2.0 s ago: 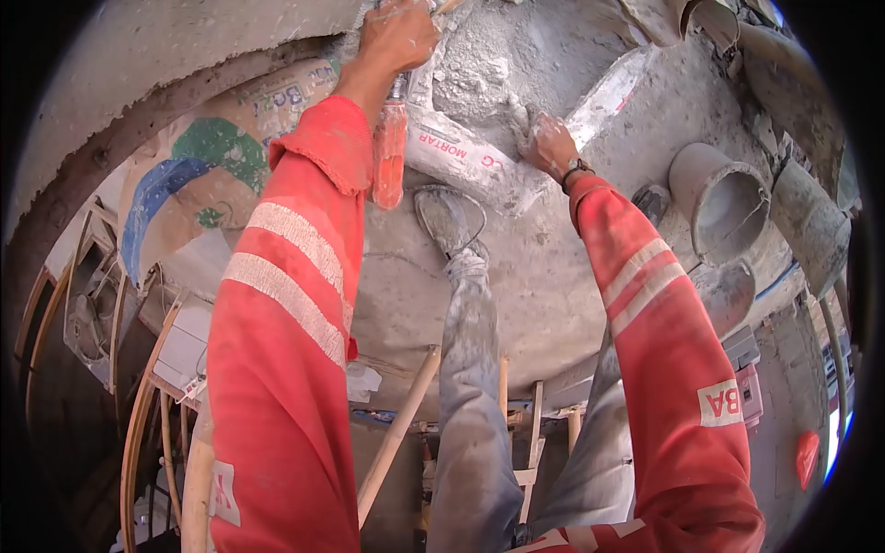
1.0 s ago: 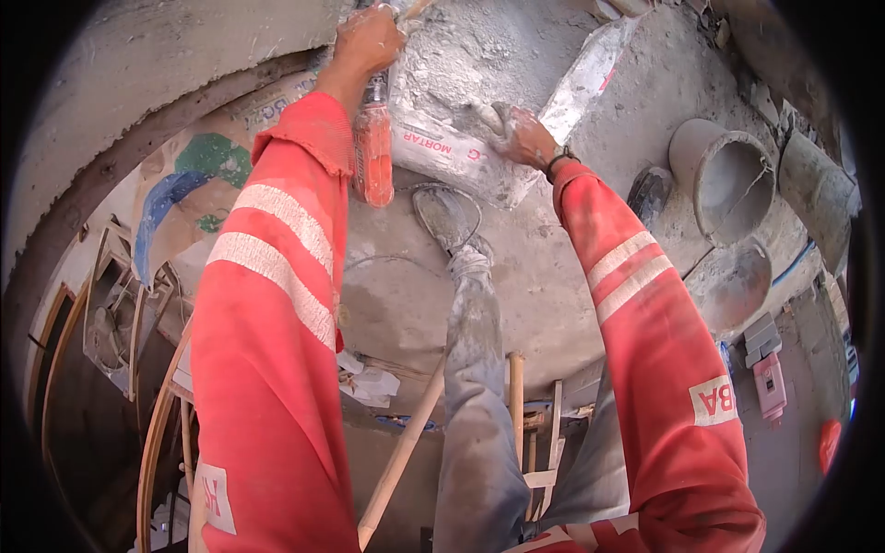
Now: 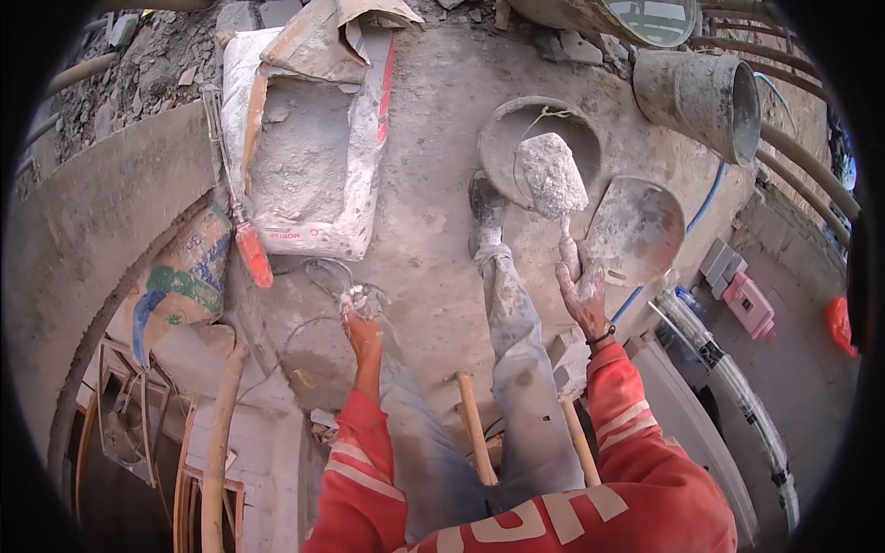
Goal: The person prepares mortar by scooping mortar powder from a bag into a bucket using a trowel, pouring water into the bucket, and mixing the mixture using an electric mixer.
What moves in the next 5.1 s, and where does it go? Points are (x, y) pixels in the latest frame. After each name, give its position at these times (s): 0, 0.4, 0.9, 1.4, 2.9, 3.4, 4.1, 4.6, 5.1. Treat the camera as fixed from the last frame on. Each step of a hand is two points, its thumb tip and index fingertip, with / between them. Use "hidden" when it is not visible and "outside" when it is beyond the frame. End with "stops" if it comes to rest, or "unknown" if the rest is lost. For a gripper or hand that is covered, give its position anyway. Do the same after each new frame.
metal trowel with wooden handle: (556, 191) (550, 161) (469, 183) (306, 175) (513, 205) (550, 158) (315, 116) (311, 163) (297, 201)
left hand: (372, 308)/(345, 297) (371, 276)/(345, 258) (317, 235)/(317, 229) (302, 273)/(297, 267) (369, 341)/(344, 325) (448, 272)/(421, 247) (250, 202)/(231, 196) (243, 205)/(236, 198) (241, 204)/(233, 197)
right hand: (556, 263)/(568, 240) (560, 220)/(576, 204) (481, 250)/(499, 226) (333, 192)/(324, 172) (538, 281)/(550, 244) (561, 219)/(571, 206) (336, 165)/(343, 142) (326, 184)/(325, 165) (318, 211)/(307, 193)

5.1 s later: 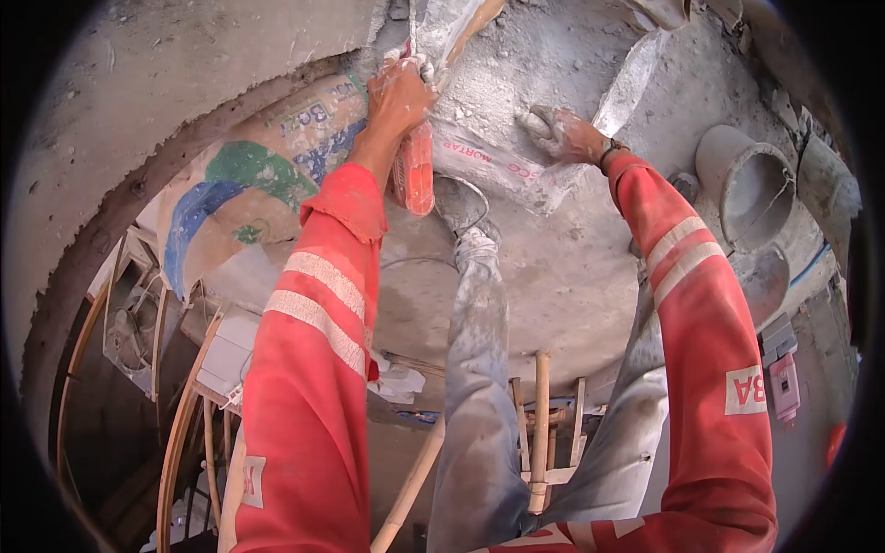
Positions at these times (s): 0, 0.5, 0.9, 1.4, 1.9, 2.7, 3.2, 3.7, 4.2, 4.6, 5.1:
metal trowel with wooden handle: (506, 113) (595, 138) (764, 270) (783, 231) (627, 78) (503, 131) (581, 128) (782, 261) (790, 256) (589, 86) (520, 151)
left hand: (429, 82)/(412, 68) (448, 154)/(418, 137) (529, 286)/(497, 262) (588, 220)/(552, 184) (463, 81)/(419, 61) (429, 88)/(421, 78) (437, 120)/(404, 96) (589, 245)/(566, 211) (571, 195)/(537, 194) (494, 150)/(470, 164) (483, 169)/(468, 179)
right hand: (536, 139)/(523, 109) (647, 207)/(646, 165) (757, 339)/(766, 312) (764, 279)/(778, 271) (643, 157)/(654, 129) (531, 165)/(529, 137) (623, 202)/(626, 163) (764, 316)/(774, 301) (760, 299)/(773, 291) (614, 154)/(620, 127) (553, 197)/(547, 172)

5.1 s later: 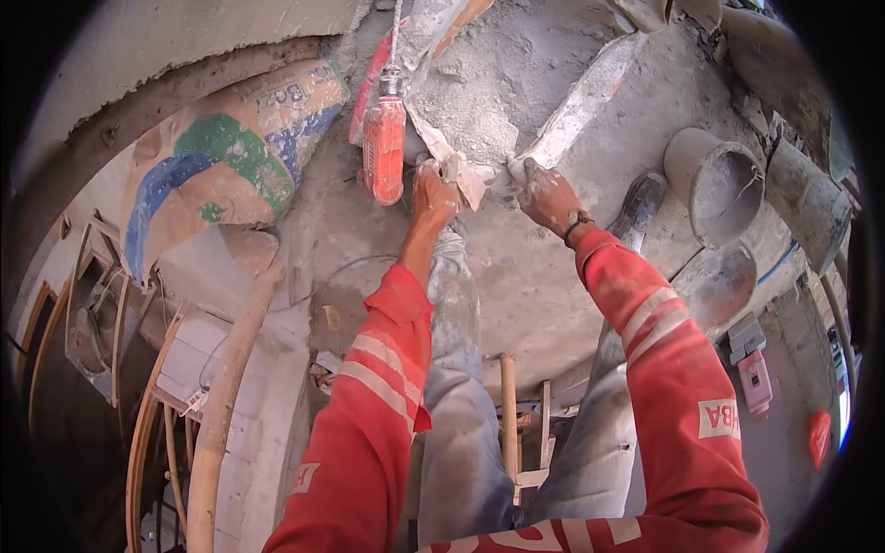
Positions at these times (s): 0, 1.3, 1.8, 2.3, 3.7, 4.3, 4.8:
metal trowel with wooden handle: (492, 144) (715, 227) (733, 222) (607, 90) (649, 159) (750, 224) (637, 93)
left hand: (456, 157)/(439, 169) (491, 250)/(475, 237) (551, 246)/(551, 235) (473, 155)/(441, 176) (459, 207)/(450, 195) (572, 230)/(562, 218) (467, 164)/(434, 188)
right hand: (524, 189)/(519, 165) (705, 307)/(714, 280) (712, 261)/(725, 261) (620, 173)/(633, 144) (668, 244)/(667, 216) (734, 270)/(744, 262) (657, 177)/(664, 151)

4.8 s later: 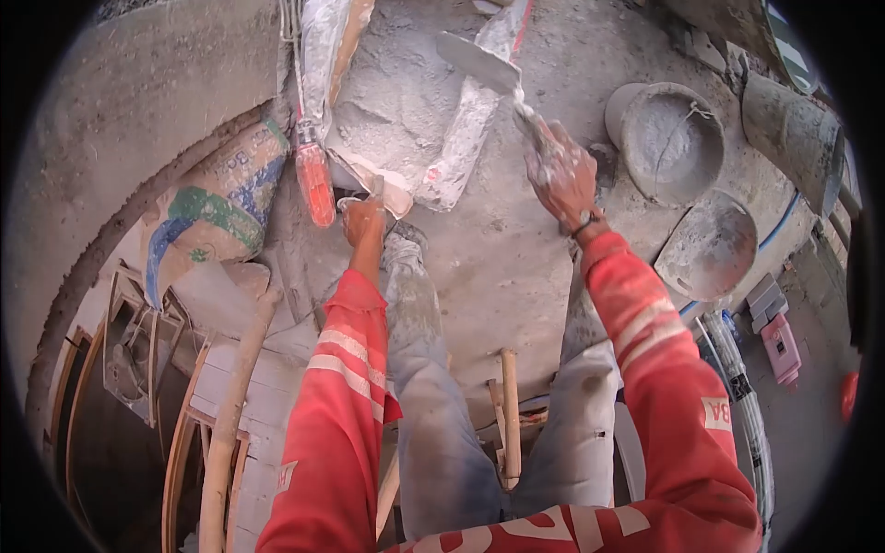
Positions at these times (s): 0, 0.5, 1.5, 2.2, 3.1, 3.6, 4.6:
metal trowel with wooden handle: (492, 72) (470, 101) (417, 156) (681, 188) (425, 60) (420, 145) (650, 206)
left hand: (380, 182)/(366, 207) (380, 182)/(379, 192) (377, 194)/(375, 195) (463, 239)/(460, 232) (377, 175)/(368, 188) (377, 180)/(367, 184) (427, 285)/(421, 272)
right hand: (541, 147)/(541, 118) (477, 144)/(473, 126) (431, 196)/(431, 184) (692, 259)/(704, 237) (439, 110)/(443, 86) (408, 172)/(422, 152) (689, 295)/(693, 265)

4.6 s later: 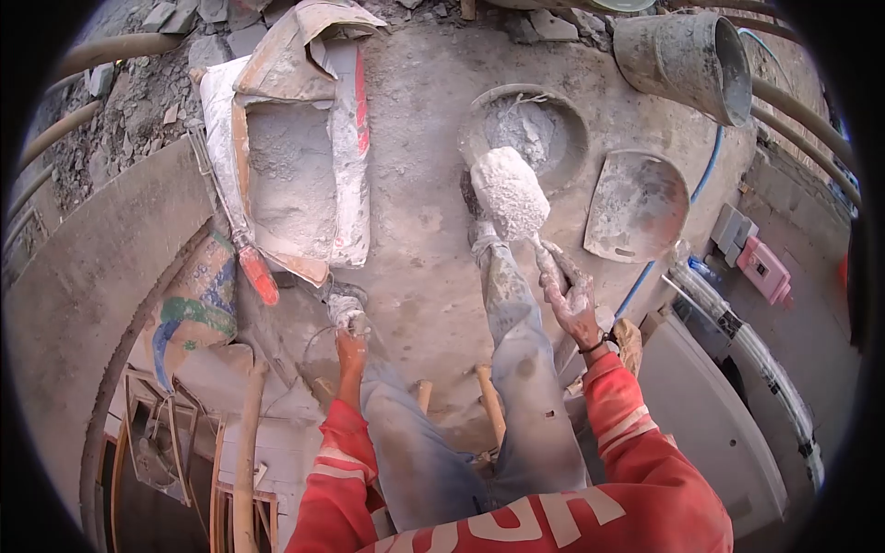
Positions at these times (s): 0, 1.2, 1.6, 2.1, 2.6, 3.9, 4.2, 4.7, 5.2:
metal trowel with wooden handle: (516, 205) (542, 152) (571, 169) (379, 196) (337, 170) stops
orange electric mixer with paddle: (246, 252) (246, 252) (246, 252) (248, 253) (240, 311) (644, 341) (637, 345) (603, 370) (574, 414)
small paint can with printed label: hidden (726, 71) (726, 71) (726, 71) (726, 71) (702, 56) (700, 60) (698, 64) (786, 93)
left hand: (357, 330)/(351, 321) (397, 362)/(382, 349) (282, 268)/(261, 267) (260, 259)/(253, 252) (270, 308)/(243, 302) (647, 353)/(629, 351) (646, 362)/(625, 358) (617, 379)/(594, 375) (590, 410)/(567, 409)
right hand: (541, 276)/(542, 247) (566, 209)/(575, 201) (575, 231)/(577, 207) (395, 243)/(397, 212) (635, 166)/(637, 155) (705, 64)/(704, 55) (678, 58)/(676, 50) (689, 56)/(692, 50) (797, 126)/(797, 116)

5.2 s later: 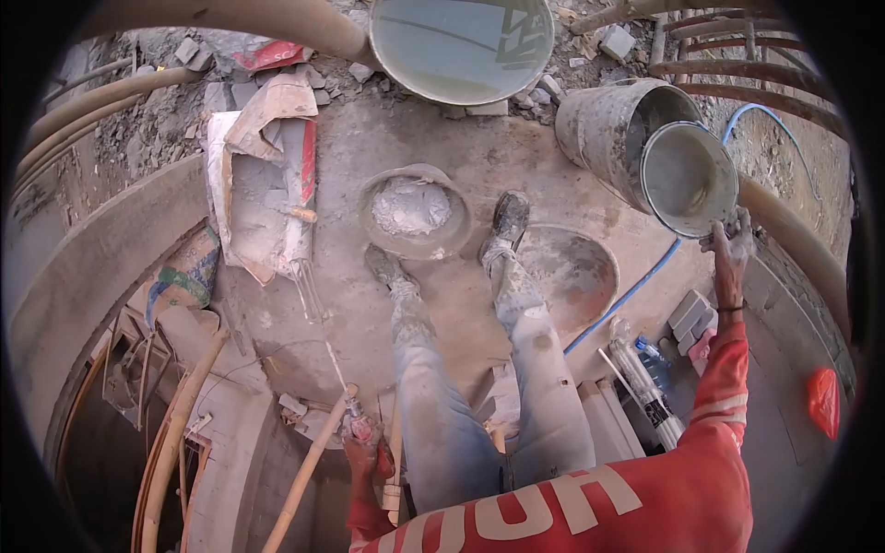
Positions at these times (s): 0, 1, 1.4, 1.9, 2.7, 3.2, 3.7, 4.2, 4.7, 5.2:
orange electric mixer with paddle: (358, 422) (323, 411) (343, 408) (398, 351) (424, 282) (422, 293) (403, 289) (413, 279) (421, 285) (399, 296)
small paint can with printed label: (687, 178) (427, 265) (478, 262) (538, 187) (527, 201) stops
left hand: (380, 428)/(366, 420) (338, 426)/(329, 411) (356, 428)/(345, 404) (405, 361)/(402, 351) (422, 264)/(433, 272) (424, 271)/(431, 279) (395, 263)/(411, 271) (403, 257)/(419, 261) (409, 261)/(421, 267) (385, 275)/(402, 279)
right hand: (715, 221)/(725, 207) (463, 266)/(473, 257) (517, 274)/(533, 252) (556, 215)/(564, 221) (428, 340)/(444, 328) (419, 344)/(433, 335) (418, 332)/(428, 318) (428, 326)/(440, 304) (436, 329)/(449, 307) (421, 336)/(429, 316)

